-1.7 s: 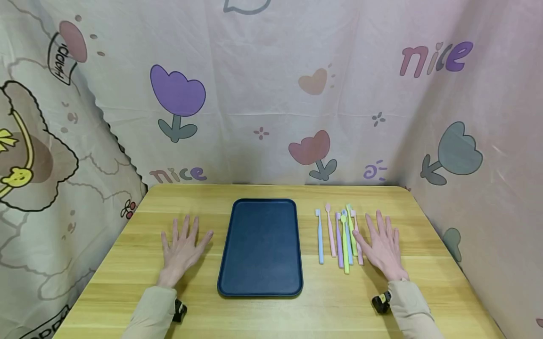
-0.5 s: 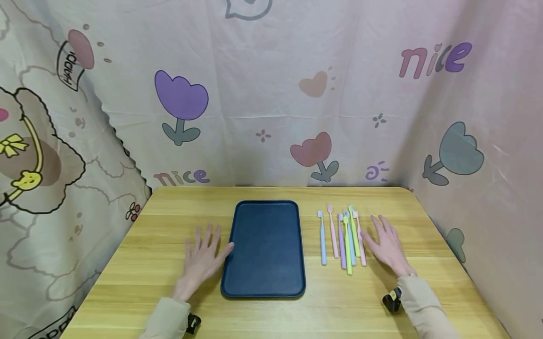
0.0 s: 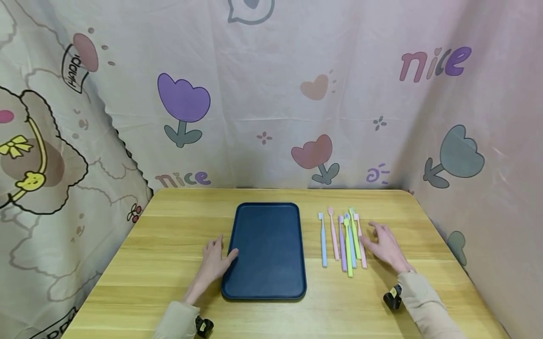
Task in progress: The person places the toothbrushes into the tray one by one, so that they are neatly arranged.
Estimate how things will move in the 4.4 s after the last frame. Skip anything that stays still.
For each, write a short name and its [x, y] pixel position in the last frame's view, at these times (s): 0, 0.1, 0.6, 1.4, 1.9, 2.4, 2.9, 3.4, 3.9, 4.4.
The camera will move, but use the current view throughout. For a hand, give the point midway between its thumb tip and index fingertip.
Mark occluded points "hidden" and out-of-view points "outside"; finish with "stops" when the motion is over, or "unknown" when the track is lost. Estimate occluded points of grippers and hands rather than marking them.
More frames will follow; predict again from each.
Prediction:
dark blue tray: [266, 250] [266, 250] [266, 250] [272, 251] [276, 252] stops
pink toothbrush: [361, 241] [361, 241] [361, 241] [362, 242] [363, 241] [351, 239] [327, 238] [306, 239] [289, 239] [278, 241]
left hand: [221, 244] [222, 247] [223, 251] [229, 255] [233, 255] stops
right hand: [362, 232] [361, 234] [359, 241] [360, 245] [360, 244] [348, 242] [323, 240] [300, 242] [283, 244] [271, 246]

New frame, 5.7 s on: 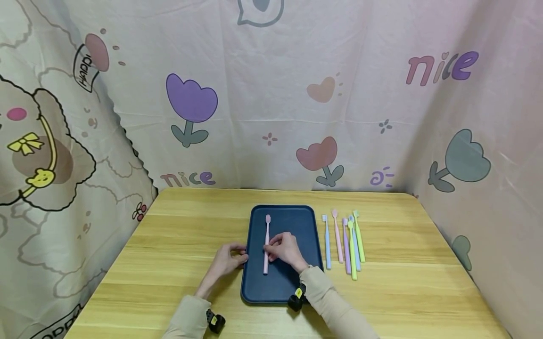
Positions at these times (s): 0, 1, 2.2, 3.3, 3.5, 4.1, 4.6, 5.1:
right hand: [260, 250] [256, 252] [255, 252] [363, 238] [367, 239] [363, 240] stops

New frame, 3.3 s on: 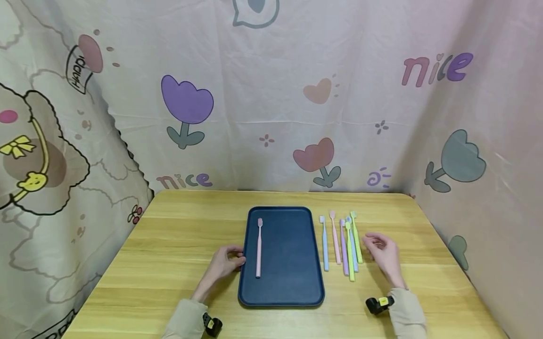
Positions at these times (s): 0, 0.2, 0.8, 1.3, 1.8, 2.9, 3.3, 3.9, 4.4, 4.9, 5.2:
lime green toothbrush: [357, 237] [357, 237] [357, 237] [357, 238] [360, 243] [362, 248] [364, 248] [364, 247] [365, 246] stops

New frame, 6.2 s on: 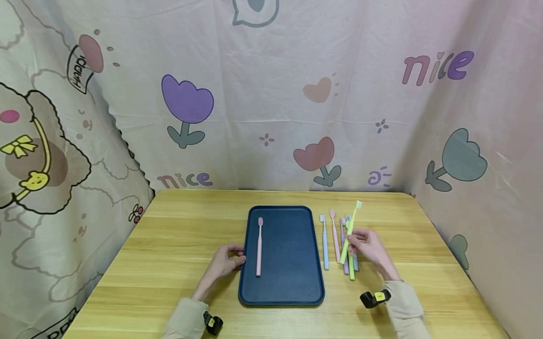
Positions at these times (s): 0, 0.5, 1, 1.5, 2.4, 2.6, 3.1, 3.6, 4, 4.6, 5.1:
lime green toothbrush: [350, 233] [329, 232] [313, 233] [298, 234] [281, 241] [277, 242] [273, 244] [270, 247] stops
right hand: [343, 239] [323, 238] [307, 237] [292, 238] [273, 246] [269, 247] [265, 250] [262, 250] stops

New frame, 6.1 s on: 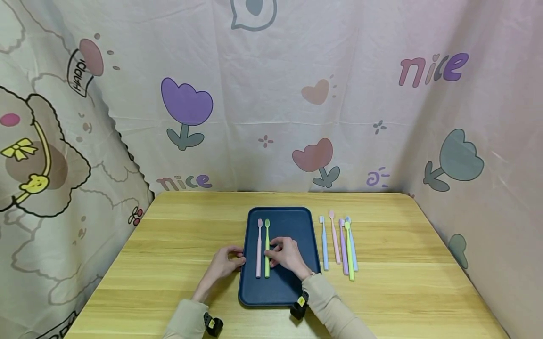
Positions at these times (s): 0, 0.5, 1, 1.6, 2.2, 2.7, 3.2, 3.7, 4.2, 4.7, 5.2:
right hand: [260, 251] [263, 249] [290, 243] [350, 239] [357, 242] [356, 243] [356, 243] [355, 244] [356, 245] stops

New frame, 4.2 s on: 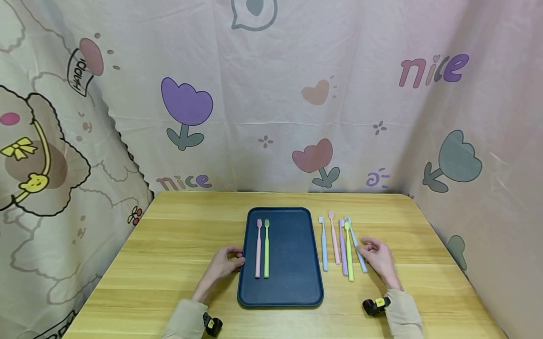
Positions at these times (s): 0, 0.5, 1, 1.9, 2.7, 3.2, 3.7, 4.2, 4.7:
light blue toothbrush: [356, 246] [359, 245] [359, 245] [360, 246] [361, 242] [356, 237] [340, 236] [317, 237] [299, 240]
right hand: [356, 246] [355, 246] [356, 249] [357, 250] [358, 247] [352, 242] [336, 240] [312, 243] [294, 245]

